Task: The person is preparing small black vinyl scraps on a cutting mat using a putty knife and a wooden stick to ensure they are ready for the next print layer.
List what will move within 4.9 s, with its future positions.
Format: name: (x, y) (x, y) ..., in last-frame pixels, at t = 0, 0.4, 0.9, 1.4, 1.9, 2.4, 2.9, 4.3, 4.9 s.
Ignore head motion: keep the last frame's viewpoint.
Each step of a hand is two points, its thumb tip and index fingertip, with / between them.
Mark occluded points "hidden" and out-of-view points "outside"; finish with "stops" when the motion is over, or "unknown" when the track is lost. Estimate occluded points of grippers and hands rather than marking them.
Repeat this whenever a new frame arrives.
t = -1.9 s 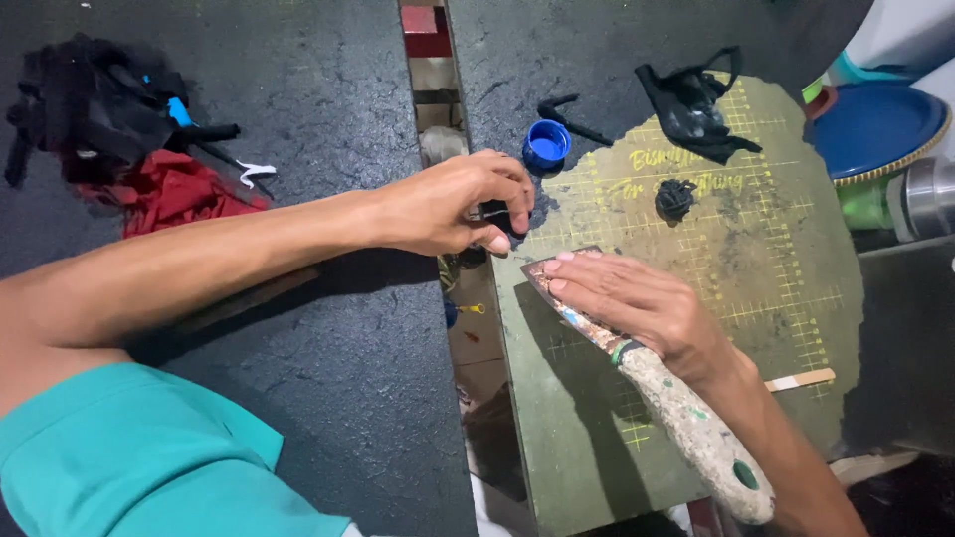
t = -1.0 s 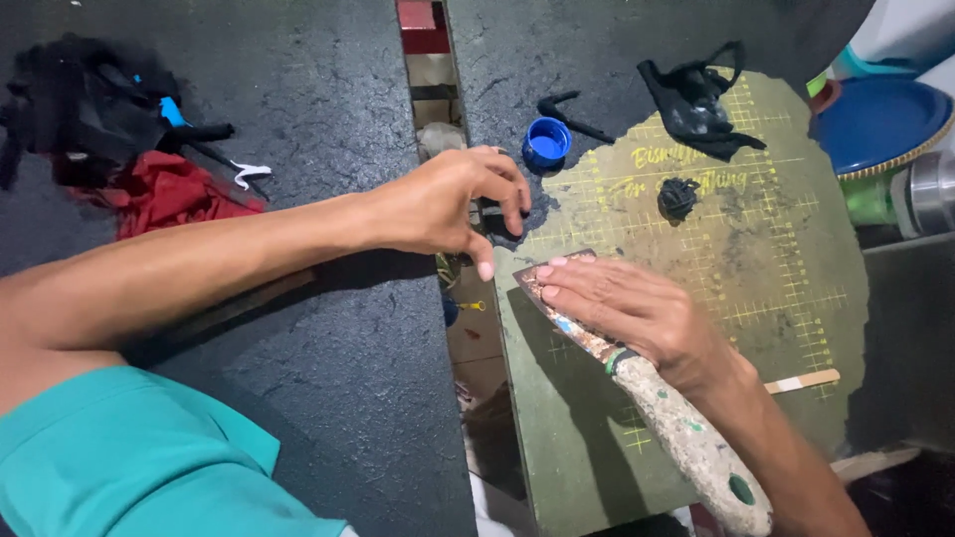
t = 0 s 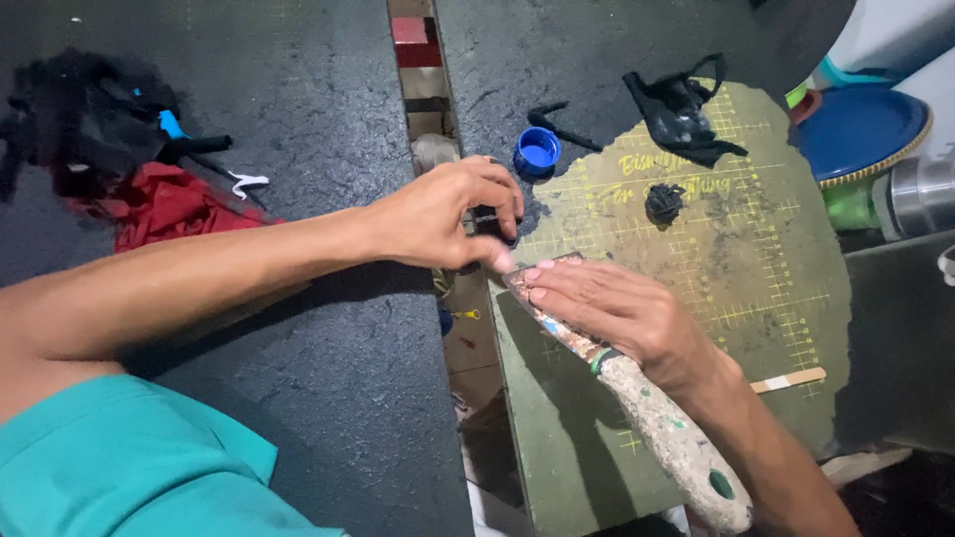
putty knife with paint-speckled white handle: (625, 380) (616, 388) (612, 393) (621, 369) (606, 353) (613, 344) (592, 349) (580, 347) (633, 340)
left hand: (515, 244)/(511, 231) (514, 258)/(509, 240) (519, 249)/(510, 237) (516, 237)/(512, 231) (513, 240)/(515, 236) (513, 238)/(516, 235) (515, 236)/(516, 234) (514, 220)/(514, 230) (516, 242)/(517, 231)
right hand: (584, 383)/(532, 299) (552, 361)/(518, 308) (545, 331)/(512, 309) (579, 366)/(537, 291) (563, 333)/(528, 278) (575, 336)/(529, 273) (558, 334)/(523, 271) (550, 331)/(521, 271) (614, 336)/(551, 262)

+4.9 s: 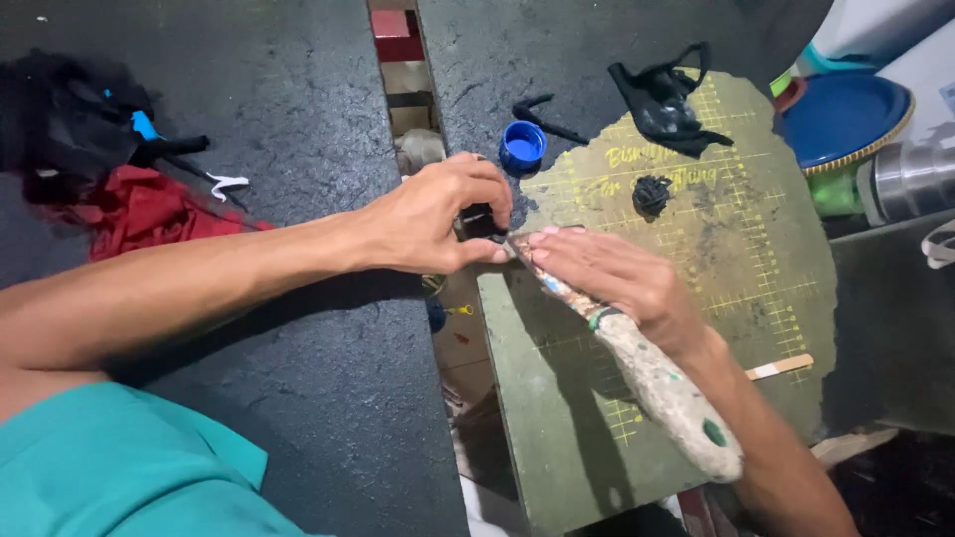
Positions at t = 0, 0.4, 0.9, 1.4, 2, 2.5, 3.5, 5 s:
putty knife with paint-speckled white handle: (619, 337) (608, 370) (611, 375) (596, 399) (598, 406) (601, 403) (604, 410) (569, 349)
left hand: (502, 242)/(502, 230) (510, 246)/(499, 226) (510, 229)/(504, 228) (520, 235)/(502, 221) (519, 236)/(508, 228) (518, 222)/(508, 218) (520, 216)/(507, 212) (489, 235)/(508, 210)
right hand: (600, 334)/(537, 261) (539, 333)/(518, 295) (546, 316)/(515, 302) (532, 343)/(501, 323) (531, 352)/(497, 332) (536, 348)/(504, 330) (536, 356)/(501, 338) (527, 312)/(498, 274)

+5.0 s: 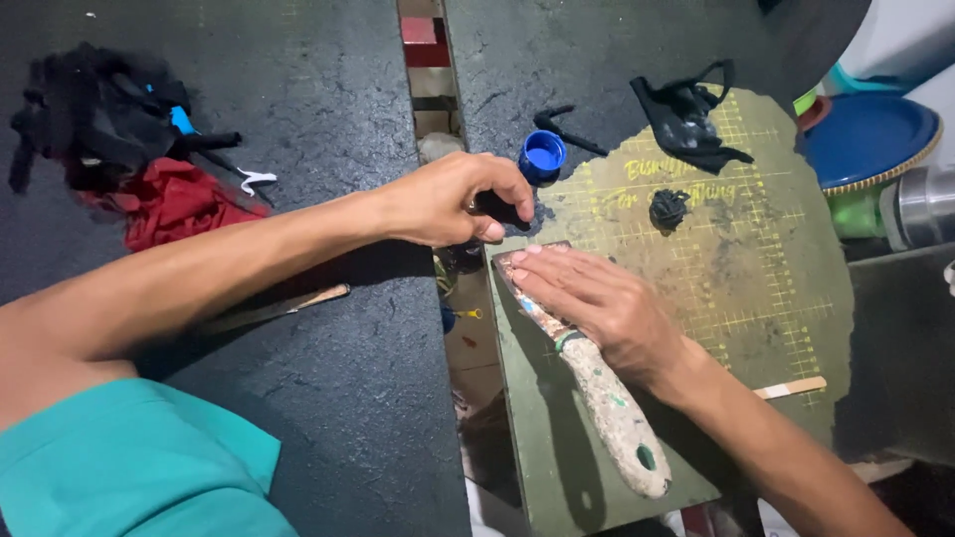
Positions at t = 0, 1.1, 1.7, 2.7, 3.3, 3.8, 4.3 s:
putty knife with paint-speckled white handle: (579, 355) (612, 366) (612, 378) (576, 351) (544, 339) (532, 341) (526, 347)
left hand: (505, 239)/(525, 215) (508, 250)/(526, 220) (510, 235)/(528, 215) (501, 233)/(525, 214) (506, 203)/(527, 216) stops
right hand: (539, 316)/(512, 278) (560, 345)/(532, 284) (566, 354)/(538, 295) (547, 329)/(514, 266) (519, 297)/(498, 260) (512, 288)/(488, 258) (509, 281)/(485, 255)

